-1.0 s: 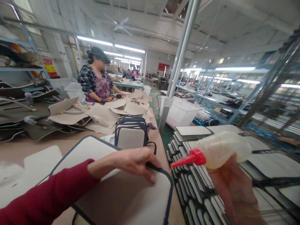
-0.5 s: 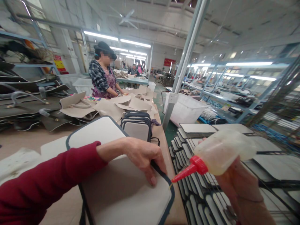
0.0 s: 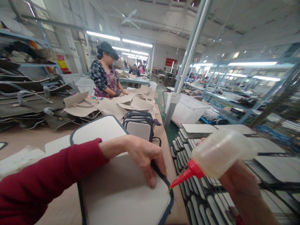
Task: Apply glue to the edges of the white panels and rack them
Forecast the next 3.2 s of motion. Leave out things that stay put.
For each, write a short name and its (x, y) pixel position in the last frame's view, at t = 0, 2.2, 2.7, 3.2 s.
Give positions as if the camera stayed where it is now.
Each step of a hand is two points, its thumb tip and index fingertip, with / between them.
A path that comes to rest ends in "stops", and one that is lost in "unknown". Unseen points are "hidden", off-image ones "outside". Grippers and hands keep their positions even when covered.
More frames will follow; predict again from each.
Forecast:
glue squeeze bottle with red nozzle: (217, 155) (219, 167) (223, 169) (225, 166)
white panel with dark trim: (117, 175) (121, 164) (120, 159) (122, 165)
left hand: (159, 197)/(161, 194) (153, 146)/(157, 148) (150, 139)/(154, 141) (150, 134)/(153, 134)
right hand: (228, 153)/(215, 138) (229, 168)/(222, 152) (220, 172)/(221, 156) (224, 169)/(230, 168)

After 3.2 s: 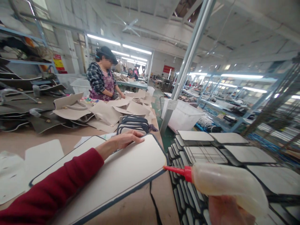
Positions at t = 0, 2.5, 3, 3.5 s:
glue squeeze bottle with red nozzle: (223, 182) hidden (227, 192) (234, 201)
white panel with dark trim: (112, 178) (136, 175) (142, 170) (146, 165)
left hand: (146, 142)/(148, 143) (155, 131)/(154, 133) (156, 127)/(156, 129) (156, 125)/(158, 126)

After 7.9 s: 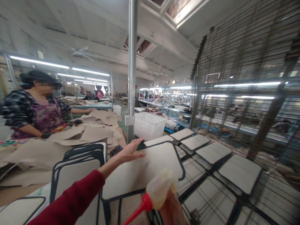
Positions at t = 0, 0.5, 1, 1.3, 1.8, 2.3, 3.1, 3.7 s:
glue squeeze bottle with red nozzle: (159, 190) (196, 192) (216, 168) (217, 170) (220, 176) (224, 183) (235, 195) (220, 190)
white panel with dark trim: (142, 169) (129, 177) (115, 188) (111, 189) (110, 191) (109, 190) (110, 194) (121, 195)
left hand: (144, 154)/(145, 142) (141, 156)/(144, 153) (135, 165)/(145, 161) (132, 165)/(143, 164) (131, 166)/(141, 164) (128, 165)/(139, 161) (128, 161)/(138, 156) (129, 168)/(138, 161)
right hand: (170, 187)/(165, 180) (208, 191)/(202, 180) (223, 171)/(224, 157) (224, 174)/(223, 155) (228, 180)/(224, 160) (233, 189)/(229, 164) (237, 199)/(247, 187) (222, 193)/(230, 191)

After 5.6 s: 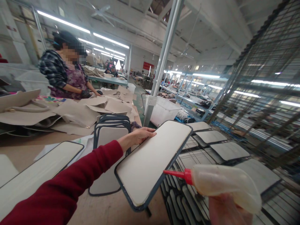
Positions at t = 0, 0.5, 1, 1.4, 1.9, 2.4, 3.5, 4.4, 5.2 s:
glue squeeze bottle with red nozzle: hidden (217, 188) (227, 185) (217, 147) (207, 168) (263, 195) hidden (240, 177) (203, 157)
white panel with dark trim: (154, 160) (156, 153) (156, 143) (156, 158) (157, 156) (161, 159) (164, 181) (171, 180) (156, 166)
left hand: (160, 135)/(159, 132) (159, 131)/(161, 129) (156, 125)/(153, 122) (165, 132)/(165, 127) (164, 137)/(162, 132) (160, 144)/(161, 137) (165, 161)/(167, 150) (174, 158)/(173, 152) (160, 146)/(162, 140)

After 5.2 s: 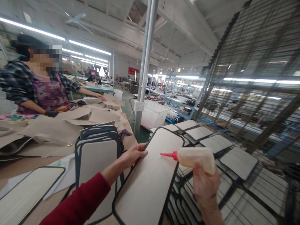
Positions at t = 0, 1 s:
white panel with dark trim: (150, 177) (145, 172)

